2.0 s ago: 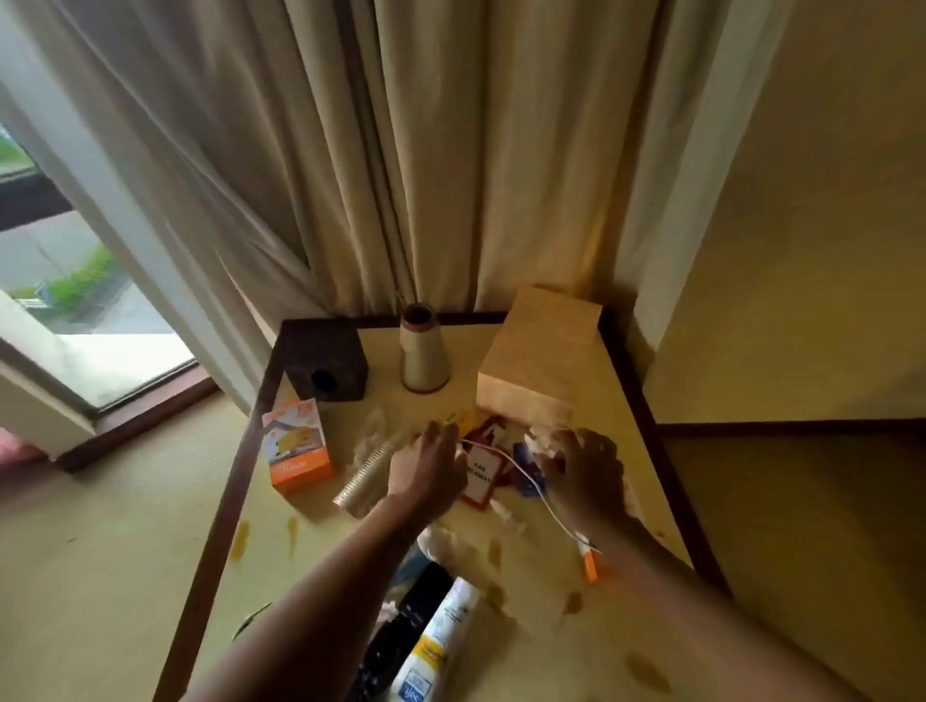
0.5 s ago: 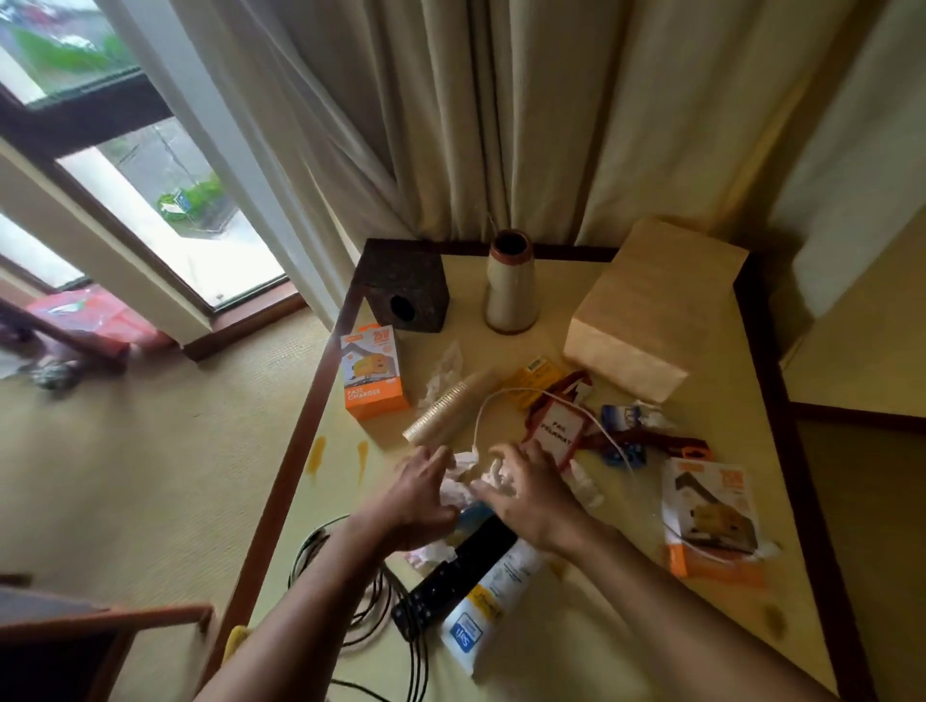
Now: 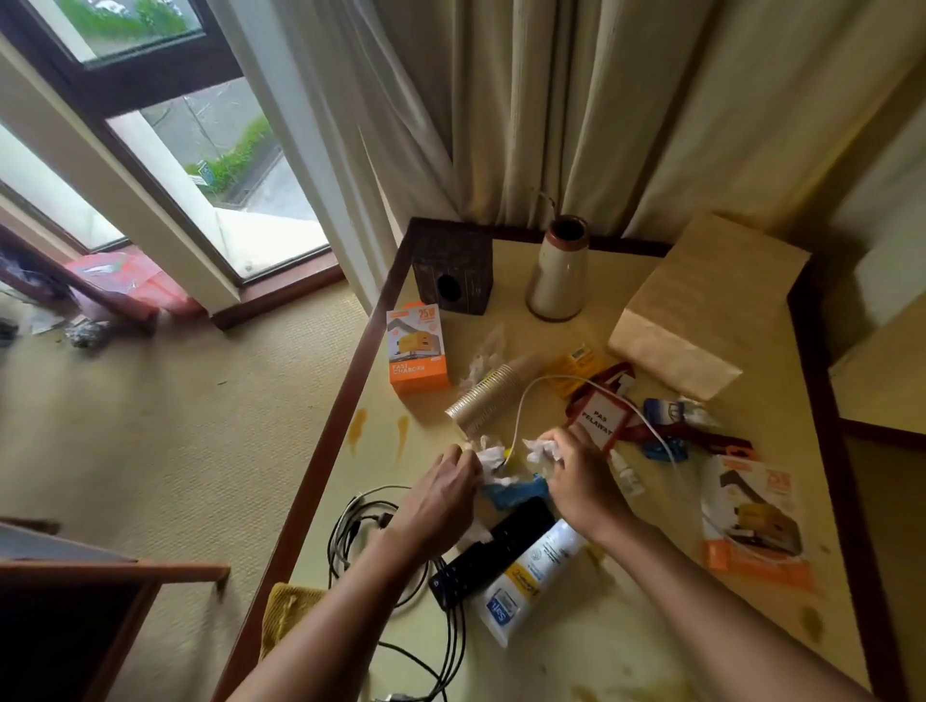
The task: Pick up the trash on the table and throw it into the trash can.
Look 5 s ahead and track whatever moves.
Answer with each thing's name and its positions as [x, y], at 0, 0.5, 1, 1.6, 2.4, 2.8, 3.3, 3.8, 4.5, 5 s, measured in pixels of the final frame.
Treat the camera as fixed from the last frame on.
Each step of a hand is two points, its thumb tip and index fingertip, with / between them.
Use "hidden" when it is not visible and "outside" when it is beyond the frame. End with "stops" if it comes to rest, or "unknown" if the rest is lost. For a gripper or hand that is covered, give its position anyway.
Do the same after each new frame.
crumpled white tissues with blue wrapper: [518, 470] [492, 471] [532, 445] [523, 447] [520, 433] [522, 409] [532, 379] [557, 362] outside outside
clear plastic wrapper: [485, 355] [485, 355] [485, 355] [485, 355] [485, 355] [485, 355] [493, 363] [486, 320] outside outside
left hand: [477, 477]/[478, 469] [475, 520]/[468, 483] [455, 452]/[460, 438] [488, 447]/[491, 431] [467, 434]/[465, 424] [473, 351]/[474, 338] [501, 378]/[499, 337] [483, 324]/[496, 322] outside outside
right hand: [557, 460]/[540, 450] [516, 488]/[525, 479] [556, 455]/[555, 418] [550, 468]/[538, 453] [501, 435]/[521, 423] [500, 423]/[503, 427] [532, 383]/[528, 386] [559, 345]/[551, 367] outside outside

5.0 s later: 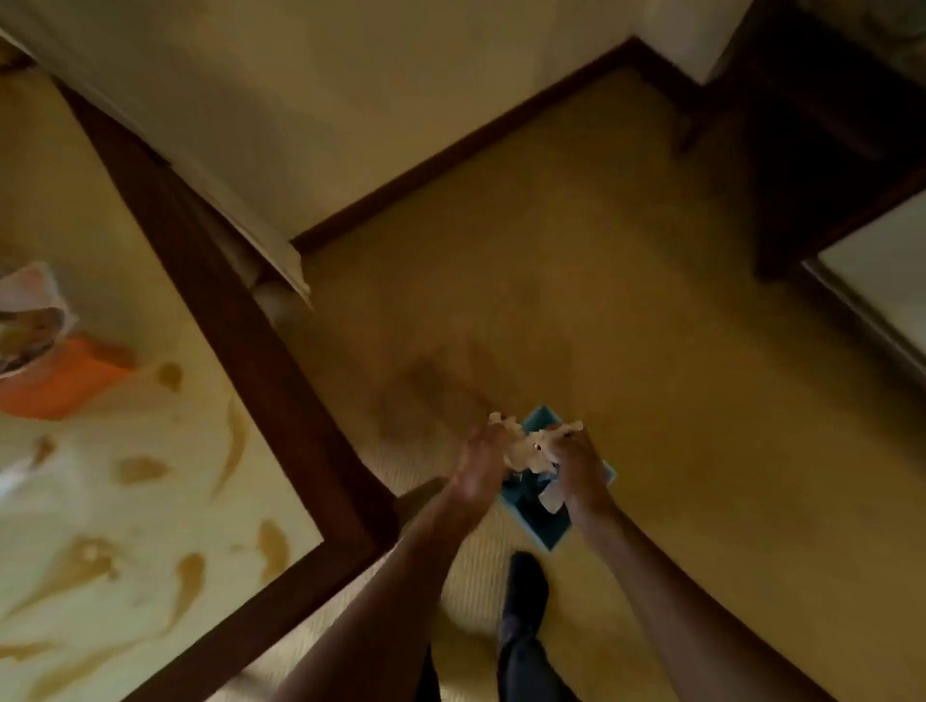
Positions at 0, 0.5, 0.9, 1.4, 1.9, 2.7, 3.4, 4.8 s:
crumpled white tissues with blue wrapper: [544, 456] [553, 481] [536, 469] stops
clear plastic wrapper: [503, 430] [529, 459] hidden hidden hidden hidden hidden hidden
small crumpled paper scrap: outside outside outside outside outside outside [101, 308] [544, 463]
left hand: [504, 432]/[520, 442] [532, 467]/[527, 450] [535, 468]/[542, 452] [420, 393]/[424, 353] outside outside [57, 350]/[63, 314] [508, 487]/[515, 485]
right hand: [555, 444]/[550, 442] [557, 468]/[562, 464] [570, 469]/[574, 454] [500, 360]/[490, 332] outside outside [104, 305]/[114, 288] [543, 472]/[543, 455]

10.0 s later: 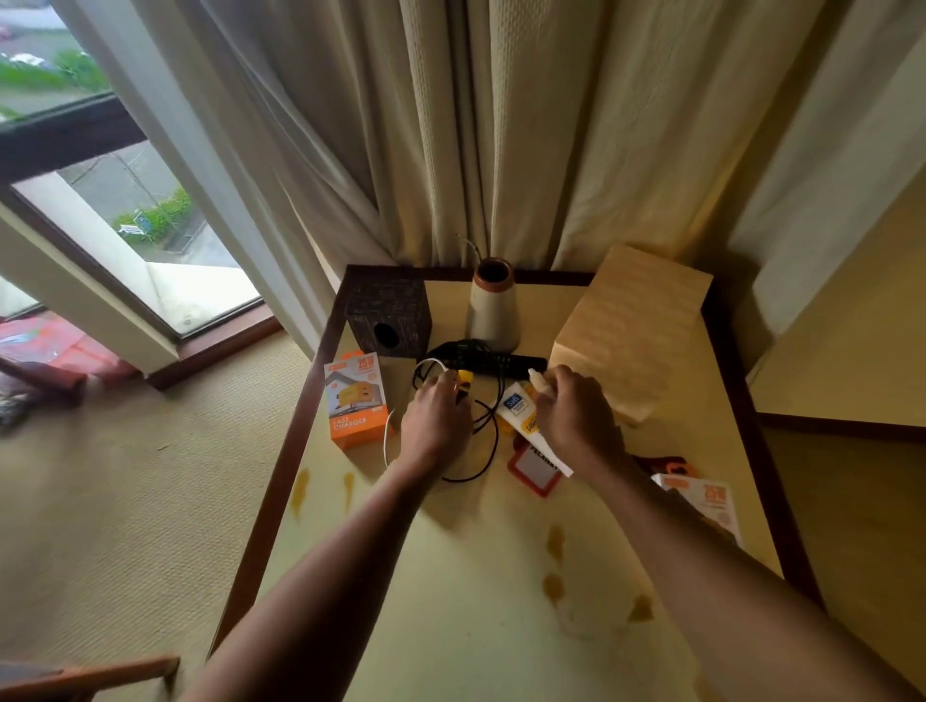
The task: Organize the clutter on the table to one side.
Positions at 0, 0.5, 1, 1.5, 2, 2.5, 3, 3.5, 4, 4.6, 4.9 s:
yellow glue stick: [463, 384] [472, 396] [481, 408] stops
orange and white charger box: [705, 507] [705, 507] [681, 541] [646, 400] [532, 376] [514, 378] stops
orange and white charger box: [356, 398] [356, 398] [356, 398] [356, 398] [356, 398] [351, 390] [359, 383] [408, 359] [416, 365] [376, 386] [376, 386]
white charging cable: [610, 466] [610, 466] [610, 466] [610, 466] [607, 462] [605, 459] [602, 423] [487, 333] [477, 346] [429, 431] [429, 431]
left hand: [463, 394]/[457, 375] [495, 389]/[489, 375] [511, 528]/[498, 484] [515, 525]/[496, 477] [509, 521]/[493, 472] [415, 406]/[384, 383] [392, 402]/[359, 378] [436, 373]/[405, 360] [435, 373]/[420, 355] [346, 446]/[349, 417] [245, 590]/[256, 564]
right hand: [540, 390]/[547, 378] [571, 407]/[579, 400] [659, 492]/[716, 465] [625, 434]/[680, 371] [487, 386]/[481, 330] [604, 490]/[624, 467] [617, 439]/[617, 431] [532, 323]/[542, 318] [520, 333]/[525, 331] [430, 470]/[428, 453] [311, 682]/[303, 630]

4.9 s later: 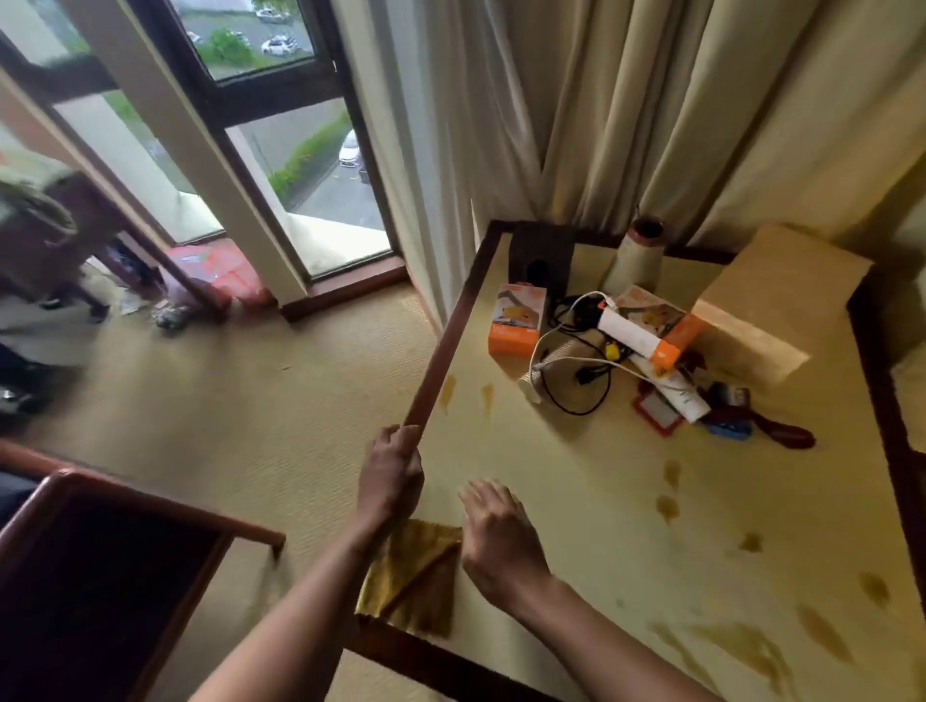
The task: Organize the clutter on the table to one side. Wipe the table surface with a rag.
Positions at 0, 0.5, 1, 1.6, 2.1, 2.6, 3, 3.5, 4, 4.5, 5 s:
yellow rag: [414, 576] [420, 536] [456, 387] [435, 433] [422, 468] [424, 492] [556, 603] [643, 666] [688, 683] outside [886, 636]
left hand: [414, 447]/[419, 433] [380, 468]/[395, 489] [389, 463]/[400, 469] [387, 454]/[403, 464] [383, 449]/[405, 460] [387, 454]/[407, 467] [397, 508]/[379, 482] [491, 601]/[480, 548] [535, 631]/[521, 569] [611, 664]/[589, 586] [627, 655]/[596, 571]
right hand: [472, 515]/[462, 482] [394, 570]/[400, 519] [432, 382]/[460, 358] [411, 435]/[421, 401] [398, 470]/[413, 434] [395, 491]/[414, 454] [529, 602]/[536, 548] [615, 663]/[621, 603] [655, 675]/[661, 613] outside/[870, 684] [864, 628]/[883, 585]

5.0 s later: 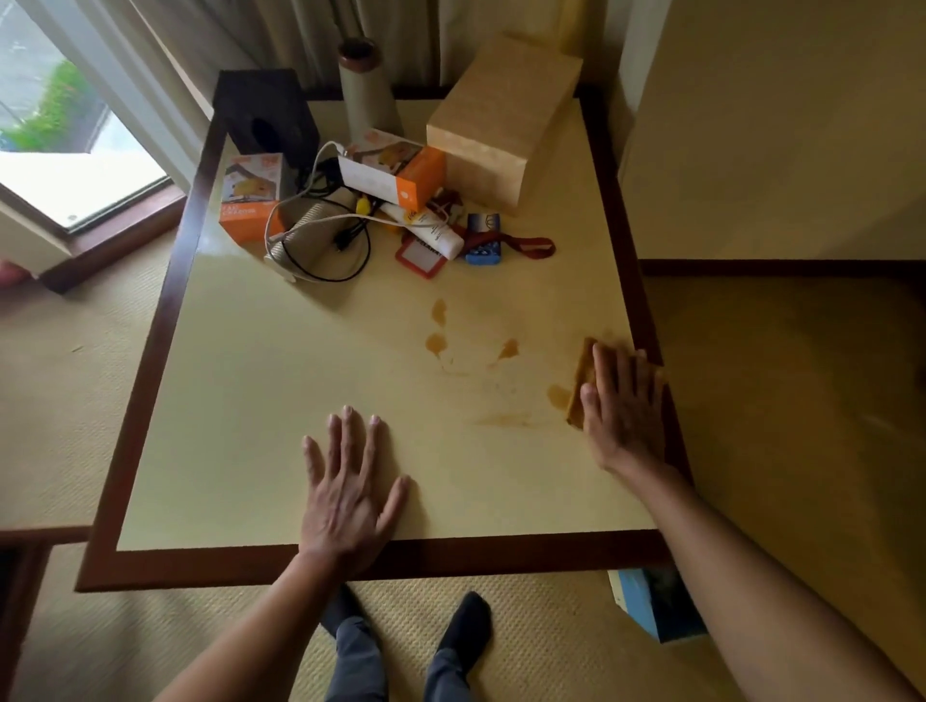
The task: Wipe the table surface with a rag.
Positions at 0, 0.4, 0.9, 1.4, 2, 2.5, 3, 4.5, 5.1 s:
yellow rag: [611, 385] [544, 357] [496, 401] [431, 365] [462, 314] [462, 318] [412, 378] [639, 412] [556, 443]
left hand: [402, 476]/[368, 417] [404, 479]/[370, 421] [404, 477]/[370, 419] [328, 453]/[299, 402] [329, 455]/[296, 405] [328, 455]/[296, 407] [327, 455]/[295, 406] [457, 450]/[424, 399] [458, 451]/[426, 400]
right hand: [591, 383]/[606, 346] [521, 354]/[533, 318] [469, 403]/[477, 358] [404, 366]/[439, 328] [437, 310]/[478, 286] [441, 314]/[472, 285] [389, 374]/[398, 333] [621, 406]/[634, 369] [529, 445]/[540, 397]

